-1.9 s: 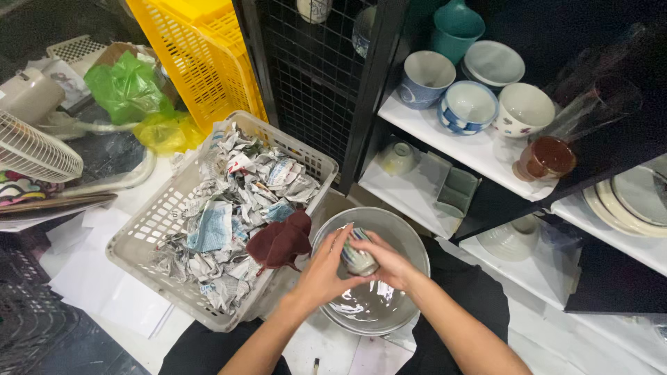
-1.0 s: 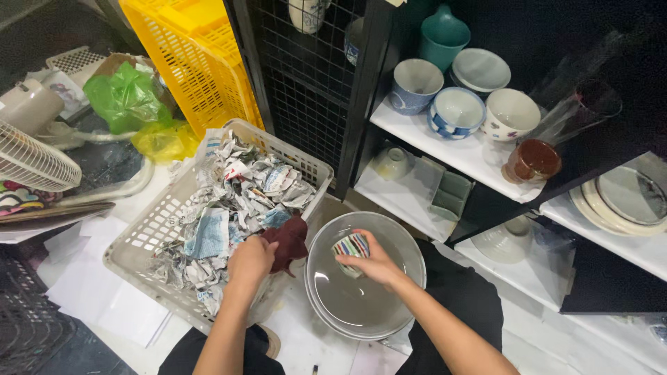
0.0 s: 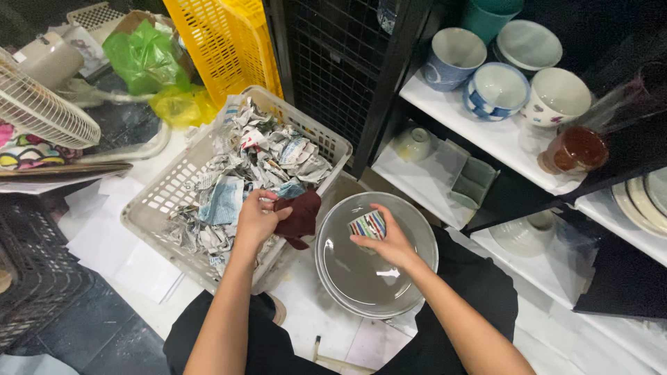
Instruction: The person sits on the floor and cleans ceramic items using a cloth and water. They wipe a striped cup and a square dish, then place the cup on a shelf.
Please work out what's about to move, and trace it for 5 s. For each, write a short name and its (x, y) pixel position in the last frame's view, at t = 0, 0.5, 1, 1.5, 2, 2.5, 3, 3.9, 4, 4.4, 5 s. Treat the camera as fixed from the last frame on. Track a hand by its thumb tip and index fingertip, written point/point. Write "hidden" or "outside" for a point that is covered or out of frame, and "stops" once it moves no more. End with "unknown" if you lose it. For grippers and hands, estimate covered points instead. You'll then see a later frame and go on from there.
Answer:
striped ceramic cup: (368, 228) (368, 229) (367, 228) (372, 219) (364, 243) (365, 236) (366, 228) (345, 238) (346, 237) (345, 230) (356, 239)
maroon cloth: (299, 217) (295, 217) (295, 215) (299, 206) (336, 226) (361, 231) (351, 237) (325, 215) (322, 216) (327, 209) (329, 236)
left hand: (288, 213)/(274, 200) (273, 211)/(261, 195) (274, 225)/(266, 222) (275, 188)/(281, 187) (329, 243)/(344, 225) (376, 285)/(390, 276) (348, 219)/(354, 204) (338, 230)/(336, 215) (339, 228)/(339, 220) (340, 221)/(344, 208) (348, 242)/(356, 223)
right hand: (354, 240)/(370, 206) (353, 243)/(369, 206) (353, 244)/(369, 205) (359, 232)/(382, 194) (343, 261)/(348, 212) (352, 267)/(347, 228) (351, 246)/(362, 202) (347, 260)/(354, 215) (348, 255)/(355, 212) (341, 266)/(359, 205) (343, 263)/(353, 213)

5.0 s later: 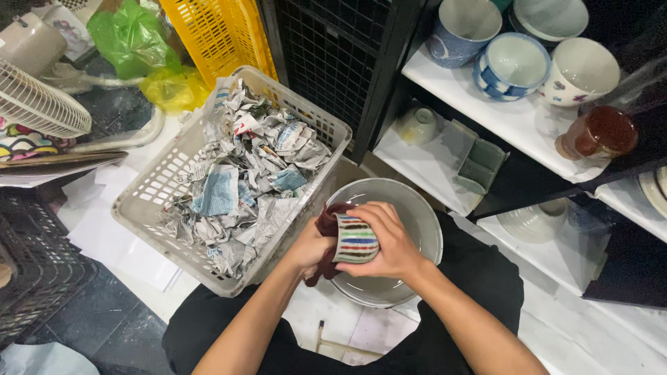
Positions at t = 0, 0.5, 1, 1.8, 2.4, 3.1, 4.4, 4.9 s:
striped ceramic cup: (355, 239) (348, 230) (356, 235) (325, 207) (310, 196) (324, 204) (342, 209) (340, 216)
maroon cloth: (327, 234) (328, 260) (324, 235) (342, 237) (339, 213) (341, 221) (316, 209) (314, 205)
left hand: (348, 240)/(356, 220) (344, 226)/(349, 216) (344, 240)/(350, 217) (321, 205)/(322, 191) (307, 196)/(306, 180) (317, 206)/(310, 194) (331, 220)/(330, 192) (337, 217)/(332, 194)
right hand: (342, 265)/(352, 213) (345, 262)/(354, 211) (349, 263)/(359, 210) (365, 220)/(354, 220) (360, 226)/(355, 208) (362, 222)/(376, 195) (334, 239)/(354, 190) (329, 253)/(366, 189)

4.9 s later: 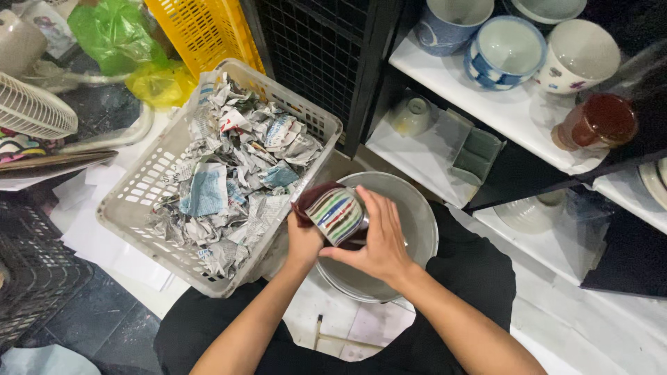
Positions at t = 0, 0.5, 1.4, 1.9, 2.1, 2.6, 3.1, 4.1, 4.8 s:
striped ceramic cup: (338, 215) (330, 211) (342, 219) (349, 234) (348, 235) (351, 236) (351, 231) (403, 187) (365, 211)
maroon cloth: (311, 203) (349, 237) (320, 230) (319, 250) (321, 214) (326, 269) (319, 228) (312, 214) (303, 228)
left hand: (334, 215)/(329, 192) (324, 211)/(327, 198) (329, 220)/(333, 196) (340, 229)/(337, 216) (343, 228)/(346, 211) (345, 231)/(348, 221) (343, 232)/(346, 205) (270, 201)/(326, 191) (298, 220)/(327, 223)
right hand: (326, 254)/(363, 187) (327, 245)/(356, 190) (335, 249)/(348, 193) (343, 264)/(356, 204) (338, 263)/(354, 207) (338, 267)/(351, 208) (344, 254)/(353, 200) (424, 203)/(407, 167) (358, 240)/(369, 185)

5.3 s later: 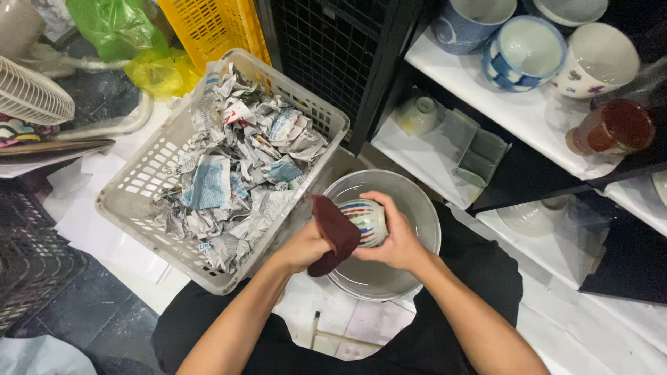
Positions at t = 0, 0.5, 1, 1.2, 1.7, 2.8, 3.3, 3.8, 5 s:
maroon cloth: (332, 235) (337, 227) (338, 227) (338, 229) (340, 230) (346, 219) (347, 221) (325, 228) (340, 219)
left hand: (343, 244)/(349, 230) (347, 238)/(352, 219) (345, 219)/(354, 211) (344, 228)/(354, 220) (339, 207)/(352, 213) (352, 232)/(354, 200) (354, 227)/(349, 194) (326, 197)/(355, 197) (348, 217)/(346, 193)

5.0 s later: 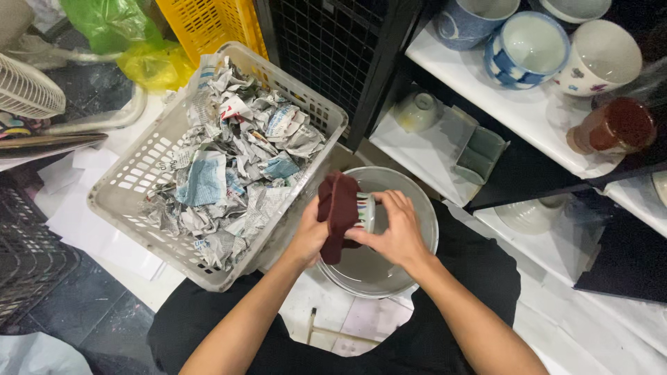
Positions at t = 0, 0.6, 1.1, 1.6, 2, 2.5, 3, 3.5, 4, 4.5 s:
striped ceramic cup: (363, 213) (358, 213) (352, 206) (346, 200) (347, 213) (354, 214) (357, 232) (349, 204) (345, 197) (361, 197)
maroon cloth: (338, 215) (332, 208) (348, 241) (327, 220) (316, 220) (329, 216) (327, 228) (325, 212) (313, 205) (329, 210)
left hand: (346, 212)/(344, 188) (342, 210)/(341, 190) (350, 252)/(348, 212) (324, 204)/(337, 198) (319, 198)/(337, 195) (327, 198)/(338, 187) (329, 218)/(336, 198) (307, 184)/(336, 181) (307, 190)/(314, 186) (340, 216)/(338, 204)
right hand: (347, 237)/(367, 191) (353, 226)/(362, 202) (357, 214)/(367, 232) (358, 227)/(364, 178) (357, 243)/(359, 184) (339, 252)/(358, 181) (358, 264)/(350, 203) (348, 235)/(363, 182) (335, 231)/(348, 200) (369, 202)/(365, 176)

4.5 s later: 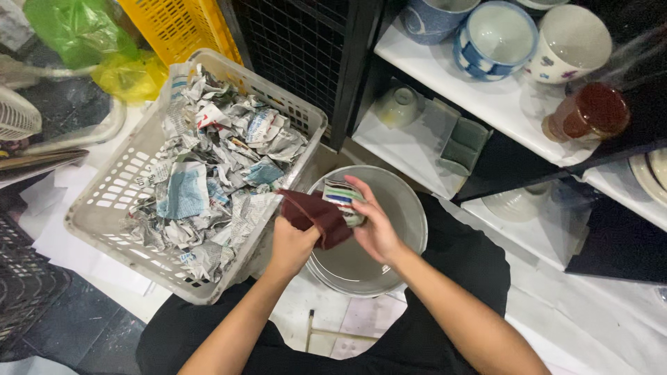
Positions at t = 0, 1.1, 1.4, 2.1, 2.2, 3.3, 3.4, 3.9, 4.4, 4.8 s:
striped ceramic cup: (344, 201) (435, 133) (436, 130) (437, 119) stops
maroon cloth: (315, 216) (325, 201) (331, 196) (265, 194) stops
pale green divided rectangular dish: (464, 145) (464, 145) (464, 145) (466, 148) (467, 147) (376, 215) (365, 218) (356, 222) (355, 222) (349, 222)
left hand: (327, 220)/(324, 208) (328, 210)/(324, 186) (326, 207)/(321, 175) (257, 182)/(255, 181) (261, 188)/(251, 190) (344, 229)/(346, 218) (345, 228)/(345, 210) (335, 241)/(329, 226) (336, 243)/(329, 225) (331, 239)/(325, 221)
right hand: (353, 205)/(349, 178) (417, 146)/(456, 113) (423, 136)/(446, 119) (441, 166)/(446, 150) (443, 167)/(447, 153) (376, 255)/(365, 236) (367, 255)/(357, 237) (356, 254)/(350, 243) (354, 252)/(347, 241) (356, 260)/(343, 241)

